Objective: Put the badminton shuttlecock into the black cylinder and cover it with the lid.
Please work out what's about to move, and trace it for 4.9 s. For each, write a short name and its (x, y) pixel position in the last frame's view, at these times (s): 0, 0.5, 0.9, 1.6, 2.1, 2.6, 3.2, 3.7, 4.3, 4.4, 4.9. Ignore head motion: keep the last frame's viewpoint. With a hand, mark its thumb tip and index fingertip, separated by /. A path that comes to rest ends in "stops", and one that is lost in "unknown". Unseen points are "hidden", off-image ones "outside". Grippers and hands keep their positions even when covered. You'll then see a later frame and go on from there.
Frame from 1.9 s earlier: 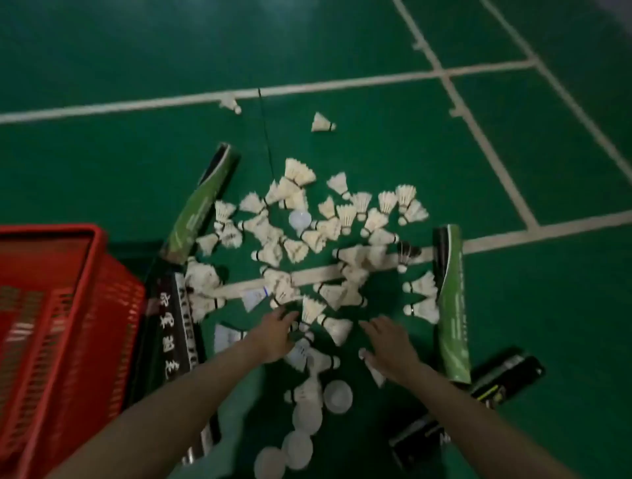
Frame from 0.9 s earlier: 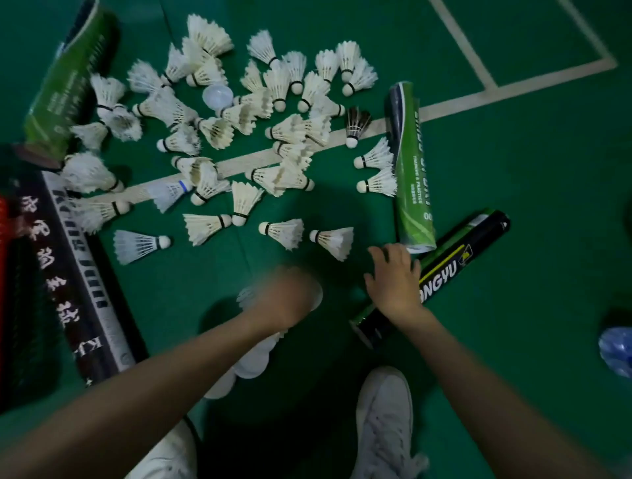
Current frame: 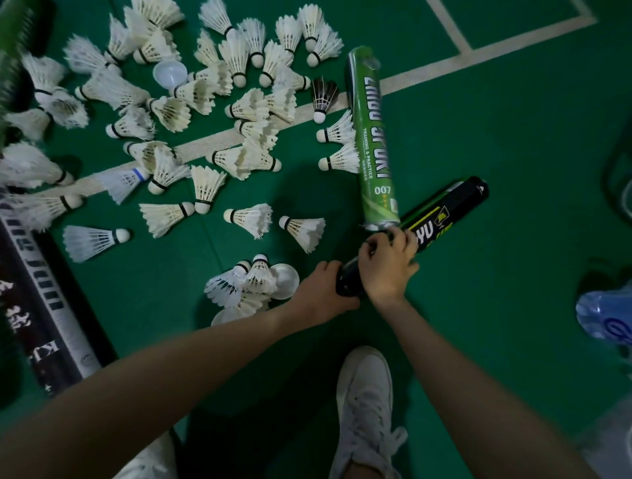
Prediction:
black and green shuttlecock tube: (413, 235) (305, 139) (171, 115) (178, 185) (179, 186) (65, 246) (120, 328) (160, 323) (152, 314) (156, 314) (157, 302)
translucent round plastic lid: (282, 281) (282, 281) (282, 281) (282, 281) (282, 281) (282, 281) (282, 281) (290, 284) (283, 218) (277, 217) (267, 207)
left hand: (358, 303)/(344, 274) (277, 219)/(268, 209) (147, 174)/(173, 184) (183, 222)/(138, 167) (186, 218)/(166, 158) (163, 243)/(147, 166) (183, 304)/(152, 269) (210, 309)/(178, 273) (219, 301)/(192, 242) (224, 301)/(199, 240) (228, 292)/(199, 229)
right hand: (368, 244)/(372, 242) (273, 167)/(278, 146) (142, 113)/(186, 105) (149, 182)/(185, 155) (250, 154)/(286, 122) (207, 175)/(241, 137) (243, 277)/(243, 249) (280, 297)/(283, 262) (268, 216)/(271, 181) (263, 214)/(255, 186) (234, 226)/(240, 182)

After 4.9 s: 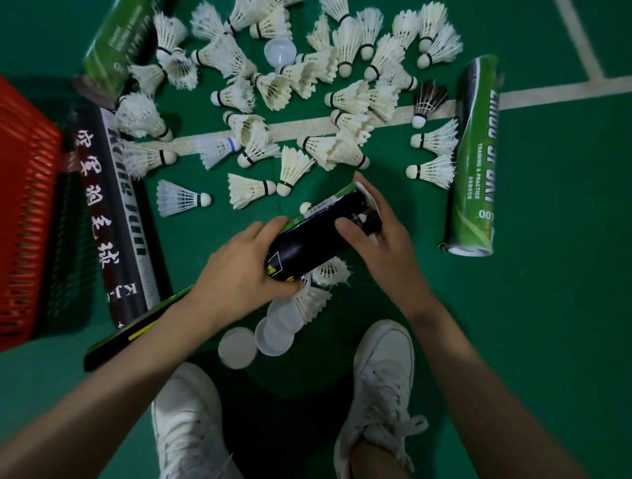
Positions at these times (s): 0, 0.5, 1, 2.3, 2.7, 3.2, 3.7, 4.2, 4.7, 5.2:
black and green shuttlecock tube: (237, 275) (252, 274) (283, 213) (240, 231) (243, 240) (248, 214) (264, 201) (227, 190) (169, 223) (176, 250)
translucent round plastic lid: (368, 205) (358, 189) hidden hidden hidden hidden hidden hidden hidden hidden
white feather shuttlecock: (378, 237) (378, 237) (378, 237) (384, 216) (399, 191) hidden hidden hidden hidden hidden
white feather shuttlecock: (433, 171) (433, 171) (433, 171) (433, 171) (433, 171) (433, 171) (433, 169) (395, 112) hidden hidden
left hand: (306, 282)/(291, 212) (313, 269)/(291, 209) (260, 141)/(261, 165) (260, 252)/(246, 191) (255, 265)/(249, 199) (268, 240)/(261, 174) (287, 225)/(278, 162) (248, 220)/(234, 156) (226, 234)/(191, 178) (229, 250)/(191, 198)
right hand: (338, 217)/(351, 173) (342, 181)/(336, 169) (287, 260)/(302, 206) (376, 209)/(395, 212) (386, 177)/(381, 158) (418, 134)/(425, 129) (415, 171)/(420, 177) (389, 101)/(379, 104) (304, 92)/(299, 111) (330, 178)/(340, 174)

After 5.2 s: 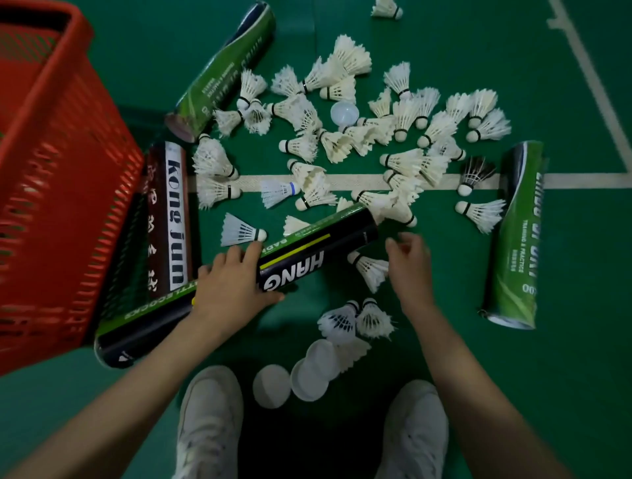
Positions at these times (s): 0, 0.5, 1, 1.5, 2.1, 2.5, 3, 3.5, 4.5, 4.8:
black and green shuttlecock tube: (239, 284) (240, 288) (233, 284) (261, 279) (231, 299) (241, 298) (241, 304) (253, 299) (215, 313) (213, 310)
white feather shuttlecock: (369, 269) (367, 269) (416, 230) (411, 250) hidden hidden hidden hidden hidden hidden
white plastic shuttlecock: (339, 321) (339, 321) (339, 321) (339, 321) (339, 321) (339, 321) (391, 299) (371, 310) (350, 290) (352, 291)
white feather shuttlecock: (373, 319) (373, 319) (373, 319) (373, 319) (373, 319) (372, 322) (410, 266) (400, 235) (350, 250) (345, 243)
left hand: (287, 292)/(259, 238) (288, 296)/(261, 247) (281, 296)/(256, 244) (290, 312)/(280, 250) (282, 316)/(268, 259) (284, 313)/(267, 261) (281, 323)/(262, 275) (305, 318)/(278, 258) (275, 317)/(248, 261) (273, 314)/(243, 262)
right hand: (387, 236)/(394, 232) (377, 267)/(386, 264) (412, 239)/(418, 244) (418, 223)/(415, 205) (368, 302)/(395, 294) (364, 307)/(384, 300) (406, 257)/(408, 255) (402, 226)/(404, 222) (360, 305)/(346, 268) (359, 304)/(345, 277)

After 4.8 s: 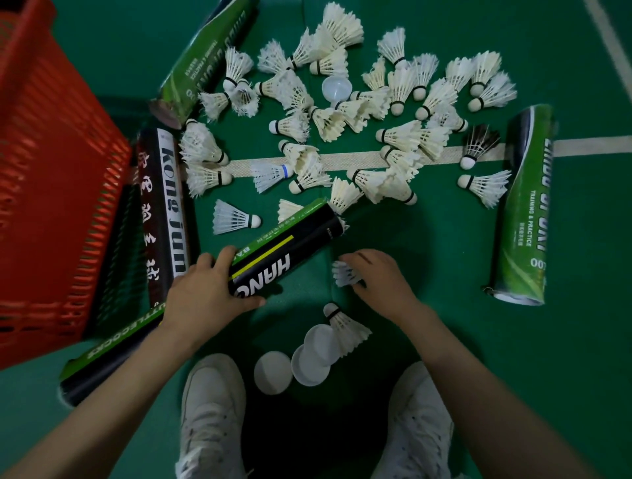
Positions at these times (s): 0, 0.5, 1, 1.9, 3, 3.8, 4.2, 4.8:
black and green shuttlecock tube: (205, 298) (230, 292) (238, 283) (222, 263) (224, 271) (213, 257) (204, 249) (220, 243)
white plastic shuttlecock: (348, 273) (418, 223) (399, 197) hidden hidden hidden hidden hidden
white feather shuttlecock: (339, 223) (371, 226) hidden hidden hidden hidden hidden hidden
white feather shuttlecock: (366, 183) (366, 183) (366, 183) (366, 183) (386, 203) hidden hidden hidden
white feather shuttlecock: (343, 195) (343, 195) (343, 195) (343, 195) (343, 195) (343, 195) (338, 204) (362, 149)
left hand: (267, 300)/(234, 249) (284, 304)/(256, 244) (286, 302)/(258, 239) (280, 266)/(244, 215) (284, 282)/(258, 217) (275, 255)/(236, 207) (266, 245)/(228, 197) (275, 249)/(246, 193)
right hand: (358, 286)/(343, 260) (420, 210)/(433, 196) (410, 192)/(408, 156) (368, 165)/(373, 155) (379, 182)/(380, 197) (353, 170)/(361, 162) (336, 208)/(344, 203) (363, 137)/(362, 125)

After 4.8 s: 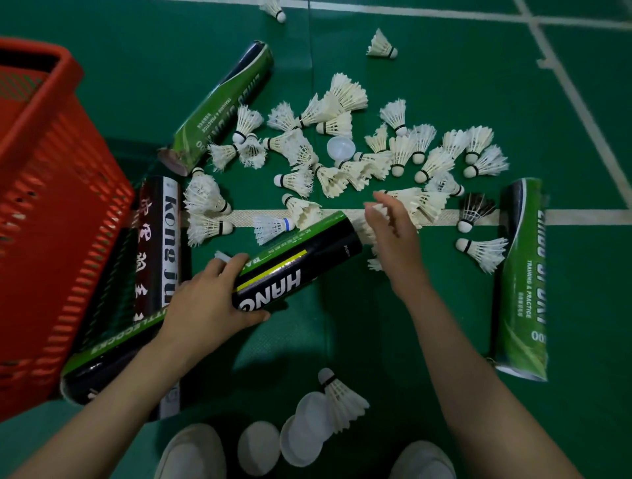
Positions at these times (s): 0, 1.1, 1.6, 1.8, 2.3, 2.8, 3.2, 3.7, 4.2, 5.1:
black and green shuttlecock tube: (215, 304) (214, 313) (196, 335) (197, 335) (224, 333) (234, 320) (209, 314) (200, 311) (222, 327) (250, 321)
white feather shuttlecock: (380, 262) (379, 265) (395, 276) (389, 267) (389, 259) (368, 246) hidden hidden hidden hidden
white feather shuttlecock: (293, 278) (293, 278) (293, 278) (293, 278) (293, 278) (293, 278) (293, 278) (280, 294) (374, 271) (414, 260)
left hand: (273, 313)/(248, 252) (284, 311)/(258, 254) (263, 333)/(237, 271) (259, 340)/(235, 278) (258, 337)/(261, 283) (269, 340)/(276, 270) (246, 305)/(234, 244) (235, 304)/(226, 247) (256, 327)/(252, 265) (293, 334)/(305, 270)
right hand: (368, 207)/(367, 193) (380, 284)/(373, 238) (379, 257)/(413, 254) (391, 243)/(403, 241) (392, 228)/(405, 212) (385, 211)/(354, 210) (332, 237)/(332, 230) (299, 297)/(277, 265) (368, 243)/(385, 239) (427, 212)/(376, 209)

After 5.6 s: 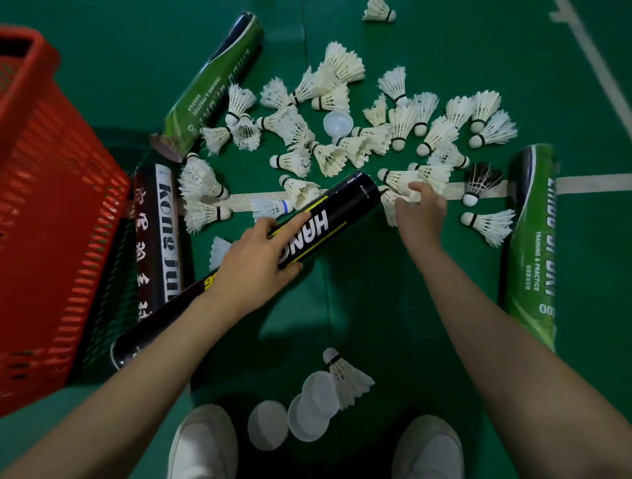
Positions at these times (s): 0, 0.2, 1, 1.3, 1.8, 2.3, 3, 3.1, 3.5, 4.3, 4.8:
black and green shuttlecock tube: (249, 267) (250, 262) (249, 292) (254, 298) (229, 332) (206, 349) (218, 351) (222, 346) (232, 334) (197, 295) (199, 309)
white feather shuttlecock: (348, 375) (348, 375) (348, 375) (348, 375) (348, 375) (346, 379) (386, 280) (381, 281) (389, 264) hidden hidden
white feather shuttlecock: (397, 204) (391, 199) (411, 210) (410, 218) hidden hidden hidden hidden hidden hidden hidden
white feather shuttlecock: (310, 215) (310, 215) (310, 215) (310, 215) (310, 215) (310, 215) (310, 215) (310, 215) (310, 215) (310, 211) (352, 208)
left hand: (301, 262)/(306, 206) (302, 257)/(304, 204) (294, 300)/(307, 242) (295, 312)/(310, 253) (279, 340)/(294, 280) (266, 339)/(276, 283) (274, 348)/(284, 288) (275, 347)/(287, 287) (279, 345)/(293, 284) (242, 285)/(232, 229) (252, 303)/(250, 243)
right hand: (401, 199)/(403, 186) (389, 208)/(392, 199) (425, 193)/(427, 196) (420, 197)/(413, 185) (384, 236)/(354, 225) (320, 369)/(341, 347) (385, 267)/(390, 265) (379, 264)/(379, 267) (394, 207)/(360, 230) (306, 207)/(315, 192) (358, 205)/(368, 194)

